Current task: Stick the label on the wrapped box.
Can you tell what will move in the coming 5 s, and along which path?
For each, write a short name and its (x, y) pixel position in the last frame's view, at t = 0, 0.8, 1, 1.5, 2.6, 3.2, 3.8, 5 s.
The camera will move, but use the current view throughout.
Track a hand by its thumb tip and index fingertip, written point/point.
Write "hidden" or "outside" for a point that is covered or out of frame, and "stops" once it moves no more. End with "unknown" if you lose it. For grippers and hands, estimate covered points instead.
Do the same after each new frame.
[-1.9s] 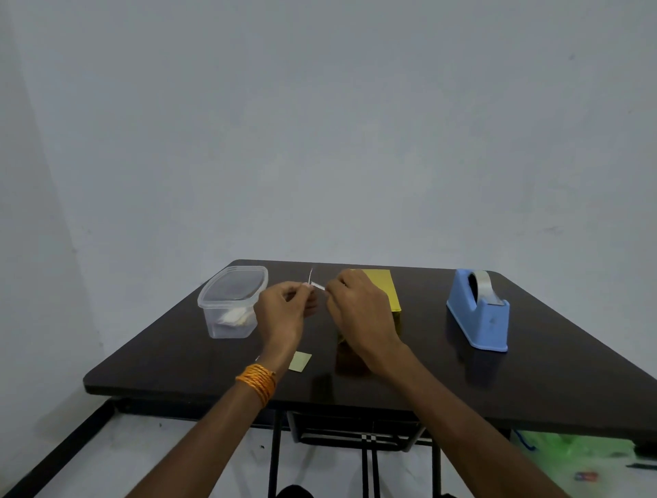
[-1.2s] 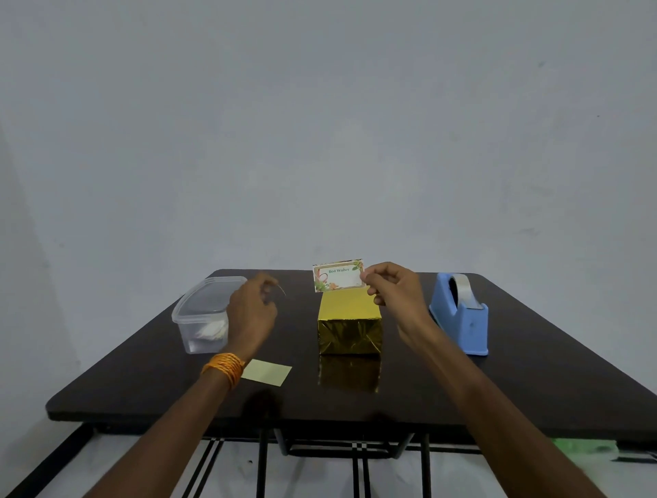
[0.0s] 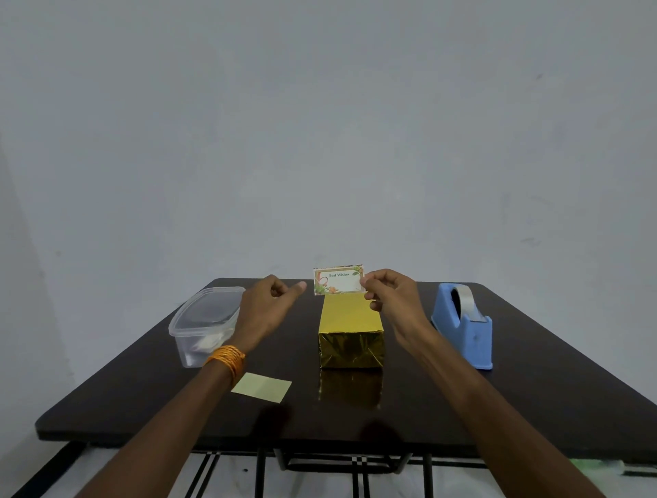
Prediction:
white floral gift label: (339, 279) (342, 270) (342, 272) (345, 282) (350, 291) (352, 291) (350, 291) (345, 289)
left hand: (301, 283)/(287, 298) (329, 272)/(320, 265) (330, 273)/(320, 264) (336, 283)/(326, 273) (334, 285)/(314, 280) (336, 286)/(325, 308) (338, 286)/(326, 309) (282, 315)/(290, 290)
right hand: (365, 279)/(361, 281) (358, 268)/(362, 273) (358, 272)/(362, 275) (360, 282)/(363, 284) (364, 287)/(370, 278) (368, 284)/(366, 289) (366, 288)/(359, 288) (340, 268)/(334, 262)

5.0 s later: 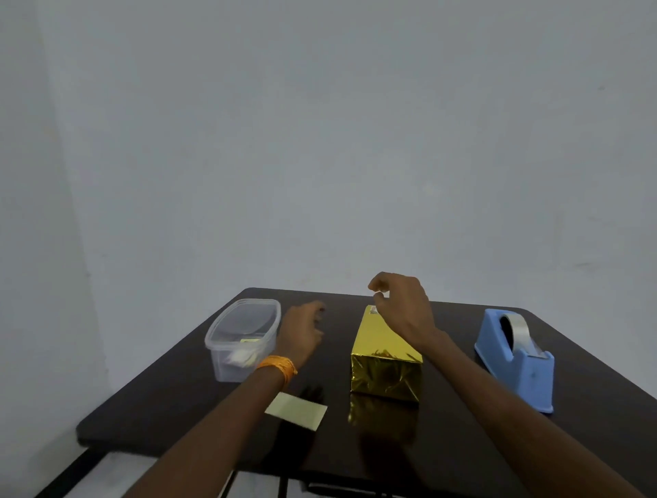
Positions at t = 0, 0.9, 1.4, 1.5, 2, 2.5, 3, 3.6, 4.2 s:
clear plastic lid: hidden hidden (245, 314) (245, 312) (250, 281) (228, 268) (237, 312) (242, 320) (249, 321)
left hand: (315, 335)/(323, 309) (183, 324)/(187, 327) (218, 312)/(212, 322) (232, 313)/(219, 320) (228, 301)/(232, 305) (194, 255)/(211, 284) (206, 300)/(197, 323) (210, 311)/(206, 323) (218, 310)/(213, 317)
right hand: (379, 289)/(372, 283) (287, 313)/(284, 321) (283, 315)/(281, 312) (276, 313)/(276, 309) (265, 303)/(268, 296) (256, 287)/(250, 282) (265, 308)/(273, 292) (270, 316)/(267, 317) (278, 315)/(278, 313)

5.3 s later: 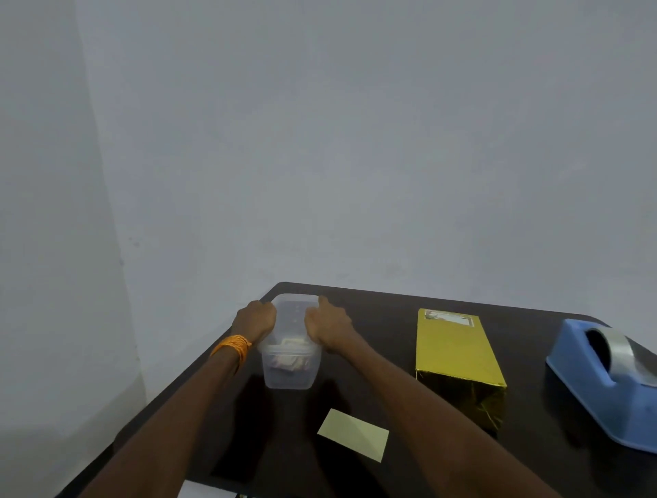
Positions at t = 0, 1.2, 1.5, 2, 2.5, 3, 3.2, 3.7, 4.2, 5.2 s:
clear plastic container: (291, 348) (295, 344) (292, 339) (291, 337) (280, 318) (277, 301) (271, 300) (278, 300) stops
clear plastic lid: (292, 321) (295, 318) (292, 315) (292, 312) (281, 300) (278, 284) stops
blue tape dispenser: (606, 383) (606, 383) (606, 383) (606, 383) (606, 383) (606, 383) (606, 383) (606, 383) (584, 373) outside
left hand: (261, 307)/(261, 316) (262, 314)/(262, 333) (261, 315)/(263, 333) (259, 306)/(269, 339) (271, 349)/(266, 327) (266, 322)/(259, 316) (255, 317)/(241, 329) (455, 292)/(442, 287) (638, 372)/(616, 381) outside
right hand: (310, 308)/(321, 301) (315, 321)/(319, 312) (312, 318)/(316, 310) (305, 317)/(317, 323) (271, 347)/(285, 340) (277, 321)/(287, 320) (278, 323)/(287, 315) (472, 305)/(486, 277) (622, 408)/outside outside

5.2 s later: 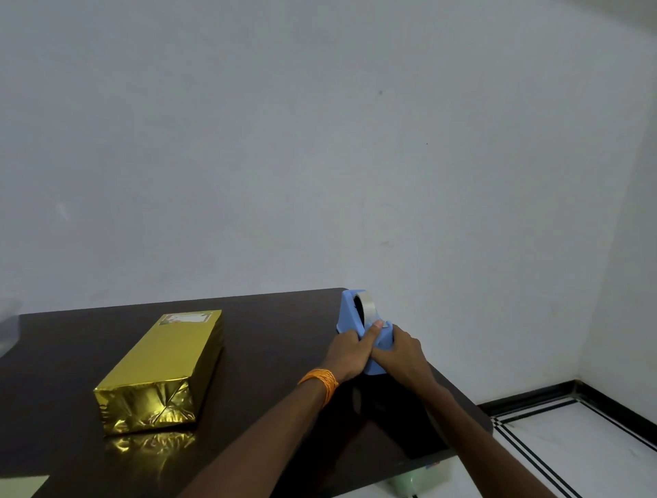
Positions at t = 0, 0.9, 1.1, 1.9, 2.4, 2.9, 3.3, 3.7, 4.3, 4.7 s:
gold wrapped box: (162, 369) (162, 369) (162, 369) (166, 363) (172, 346) (180, 316) (177, 308) (178, 301) (182, 302) (181, 308)
left hand: (382, 320)/(369, 356) (201, 301)/(199, 296) (112, 338)/(105, 338) (140, 355)/(147, 382) (149, 343)/(154, 362) (161, 315)/(163, 330) (154, 314)/(153, 320) (157, 303)/(161, 310) (158, 304)/(165, 307) (104, 375)/(96, 364)
right hand: (362, 339)/(376, 335) (255, 326)/(268, 312) (173, 340)/(198, 330) (177, 360)/(187, 351) (182, 341)/(193, 332) (187, 313)/(197, 302) (182, 315)/(199, 296) (183, 310)/(197, 292) (181, 305)/(207, 294) (172, 357)/(200, 341)

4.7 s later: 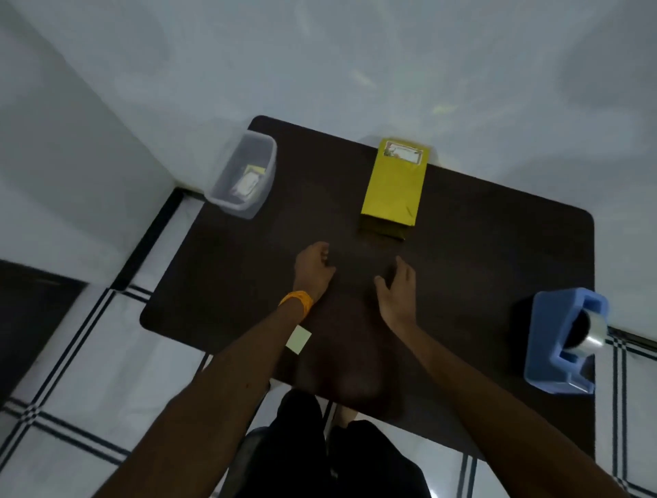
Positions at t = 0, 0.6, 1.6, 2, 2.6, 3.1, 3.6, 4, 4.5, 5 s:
pale yellow backing paper: (298, 339) (294, 341) (397, 283) (494, 313) (621, 312) outside outside outside outside outside
left hand: (333, 269)/(327, 247) (286, 360)/(284, 328) (385, 307)/(405, 280) (487, 337)/(501, 303) (619, 318)/(627, 318) outside outside outside outside outside
right hand: (378, 277)/(400, 259) (298, 351)/(300, 323) (398, 292)/(397, 279) (497, 317)/(489, 319) (631, 316)/(622, 320) outside outside outside outside outside

